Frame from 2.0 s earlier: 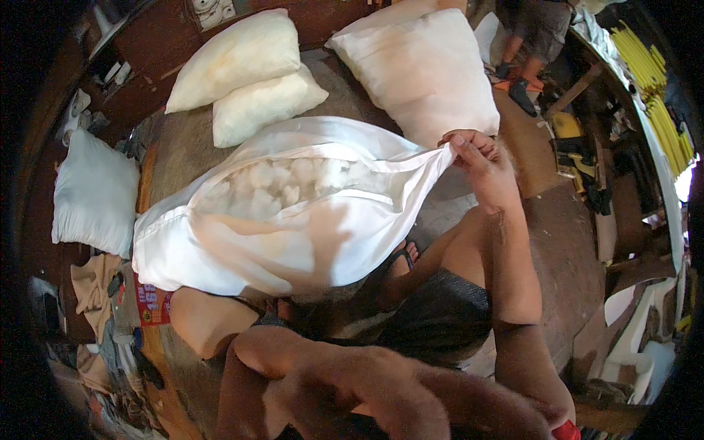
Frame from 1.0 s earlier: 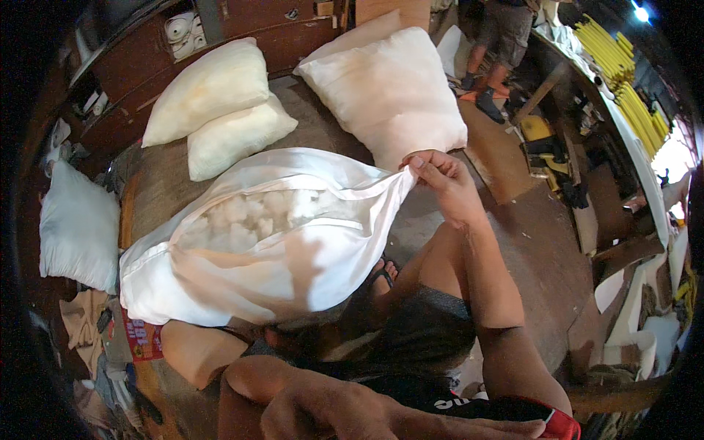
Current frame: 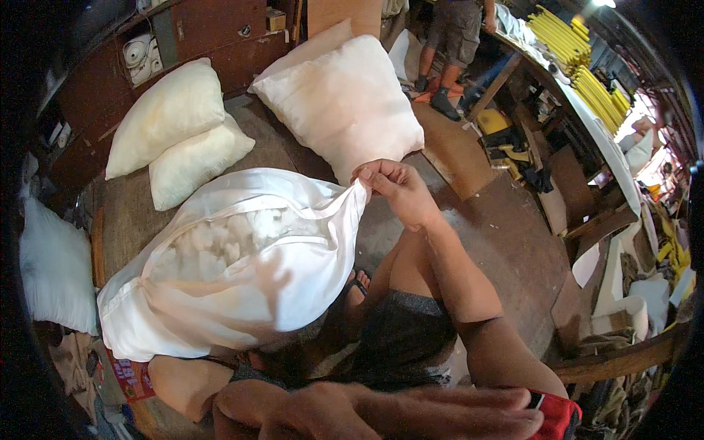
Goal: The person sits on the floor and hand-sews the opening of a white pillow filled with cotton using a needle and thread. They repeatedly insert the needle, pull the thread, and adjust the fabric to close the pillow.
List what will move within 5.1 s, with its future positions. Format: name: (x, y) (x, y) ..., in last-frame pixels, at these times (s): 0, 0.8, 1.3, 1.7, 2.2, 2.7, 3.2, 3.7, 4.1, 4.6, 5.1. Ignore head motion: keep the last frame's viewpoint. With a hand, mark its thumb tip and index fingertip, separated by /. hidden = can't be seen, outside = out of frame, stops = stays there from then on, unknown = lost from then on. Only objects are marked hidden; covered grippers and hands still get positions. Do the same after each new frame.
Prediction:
white pillow with open seam and cotton stuffing: (233, 264) (257, 264) (258, 263) (253, 264) (255, 263) (250, 261) (253, 263) (246, 262) (251, 260) (268, 253) (249, 248)
sewing needle with thread: hidden hidden hidden hidden hidden hidden hidden (329, 177) (329, 182) (348, 170) (366, 159)
left hand: outside (356, 427)/(404, 404) outside/(464, 428) outside outside outside outside (364, 412)/(492, 383) outside/(490, 377) (240, 231)/(254, 207) (219, 288)/(213, 266)
right hand: (363, 170)/(353, 175) (348, 173)/(343, 178) (346, 173)/(341, 177) (345, 173)/(341, 177) (348, 175)/(343, 179) (347, 177)/(340, 181) (349, 179)/(343, 183) (327, 185)/(324, 186) (323, 184)/(323, 185) (343, 178)/(336, 177) (375, 152)/(363, 154)

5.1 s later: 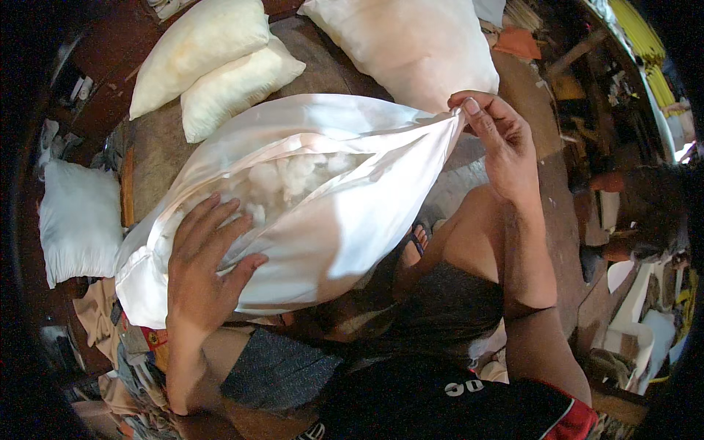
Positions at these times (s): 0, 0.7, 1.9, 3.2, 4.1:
sewing needle with thread: (455, 108) (452, 115) (432, 153) (338, 278) (465, 128)
left hand: (248, 255)/(242, 229) (250, 262)/(240, 244) (407, 270)/(401, 220) (282, 291)/(294, 280) (371, 183)/(371, 165)
right hand: (470, 101)/(452, 100) (457, 120)/(441, 112) (449, 152)/(393, 128) (393, 281)/(381, 262) (466, 139)/(458, 125)

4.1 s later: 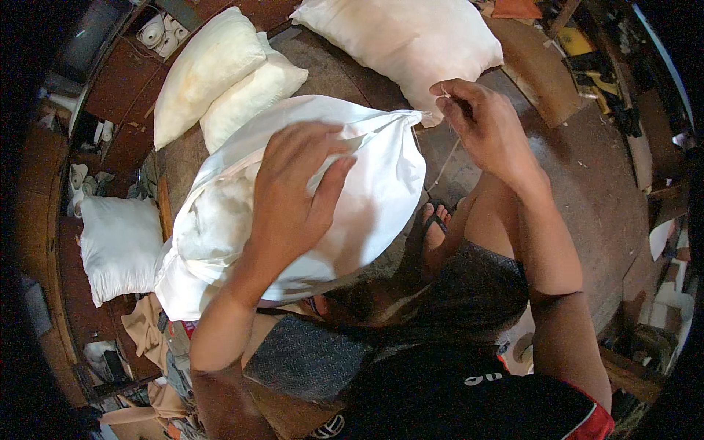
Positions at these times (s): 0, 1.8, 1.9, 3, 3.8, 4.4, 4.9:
white pillow with open seam and cotton stuffing: (282, 205) (281, 202) (281, 202) (279, 209) (274, 220) stops
sewing needle with thread: (442, 97) (445, 90) (445, 90) (442, 95) (443, 114) (498, 74) (509, 71)
left hand: (346, 167)/(343, 151) (404, 125)/(397, 120) (404, 126)/(397, 120) (398, 126)/(398, 114) (387, 152)/(389, 142) (384, 154)/(385, 141) (382, 154)/(384, 144)
right hand: (445, 107)/(435, 95) (452, 100)/(451, 86) (452, 100)/(450, 87) (452, 103)/(449, 91) (470, 99)/(452, 90) (519, 72)/(506, 59) (541, 64)/(515, 52)

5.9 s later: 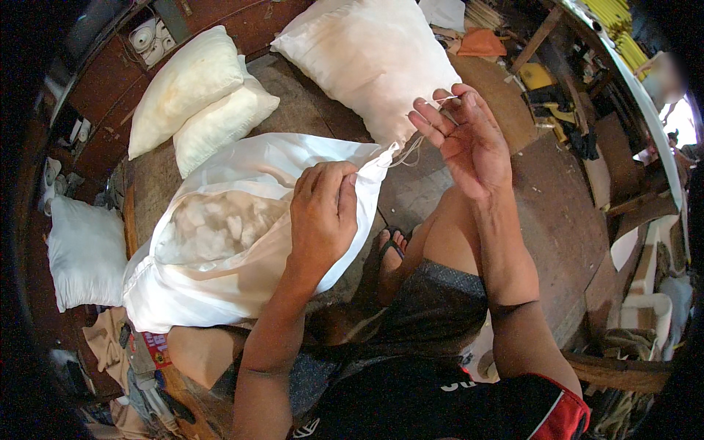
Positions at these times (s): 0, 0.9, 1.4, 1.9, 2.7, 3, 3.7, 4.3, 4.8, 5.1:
sewing needle with thread: (445, 99) (396, 145) (392, 147) (394, 149) (399, 157) (396, 159) (388, 165) (382, 176) (373, 170) (371, 170)
left hand: (350, 179)/(351, 170) (350, 178)/(352, 170) (352, 181)/(353, 169) (351, 182)/(353, 170) (369, 185)/(366, 171) (372, 186)/(368, 175) (365, 183)/(368, 174) (363, 184)/(365, 180) (368, 193)/(366, 181) (357, 190)/(355, 185)
right hand: (470, 94)/(449, 84) (411, 133)/(394, 128) (411, 133)/(394, 132) (411, 136)/(394, 134) (415, 139)/(403, 144) (416, 141)/(402, 146) (410, 145)/(395, 152) (397, 160)/(388, 171) (401, 147)/(387, 154) (403, 143)/(386, 146)

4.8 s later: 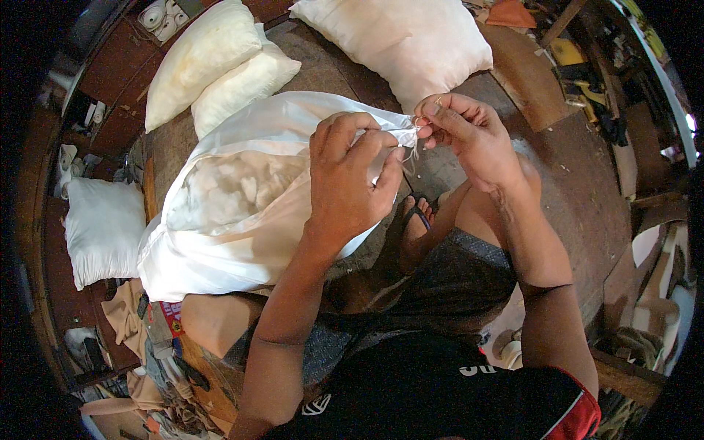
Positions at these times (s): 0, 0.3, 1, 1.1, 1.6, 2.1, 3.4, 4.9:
white pillow with open seam and cotton stuffing: (266, 198) (265, 199) (282, 198) (287, 192) (278, 203) (283, 204) (271, 198) (277, 199)
sewing needle with thread: (398, 130) (396, 130) (326, 152) (202, 170) (62, 346) (281, 354) (412, 120) (448, 106)
left hand: (392, 155)/(390, 141) (381, 151)/(378, 146) (248, 174)/(247, 175) (132, 206)/(142, 186) unknown
right hand: (429, 107)/(414, 114) (431, 102)/(413, 105) (446, 97)/(428, 88) (441, 103)/(423, 89) (437, 104)/(426, 88) (455, 100)/(441, 84) (425, 125)/(419, 114) (458, 116)/(454, 99)

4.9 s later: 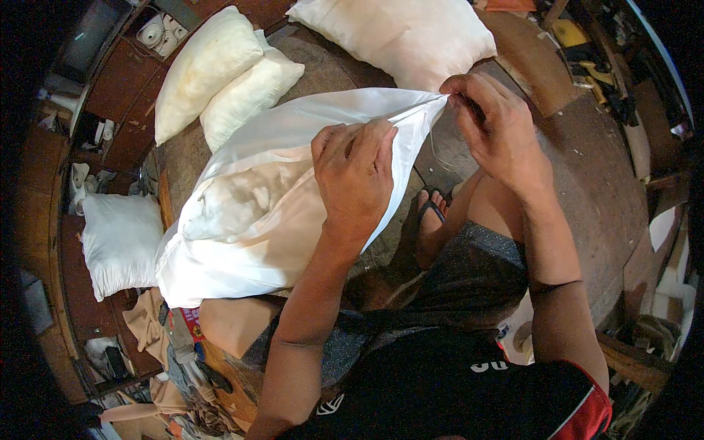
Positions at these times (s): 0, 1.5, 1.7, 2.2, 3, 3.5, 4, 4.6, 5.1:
sewing needle with thread: (447, 96) (424, 112) (421, 116) (421, 112) (417, 121) (412, 128) (414, 129) (410, 128) (408, 128)
left hand: (391, 134)/(387, 127) (388, 143)/(390, 132) (388, 144)/(391, 133) (386, 146)/(386, 136) (379, 147)/(380, 136) (379, 147)/(383, 131) (390, 158)/(395, 138) (386, 151)/(383, 146) (385, 150)/(384, 146)
right hand: (458, 105)/(452, 88) (446, 93)/(431, 88) (442, 99)/(430, 95) (448, 92)/(435, 88) (443, 100)/(429, 99) (435, 108)/(421, 108) (437, 106)/(424, 103) (433, 108)/(419, 108) (431, 104)/(416, 110)

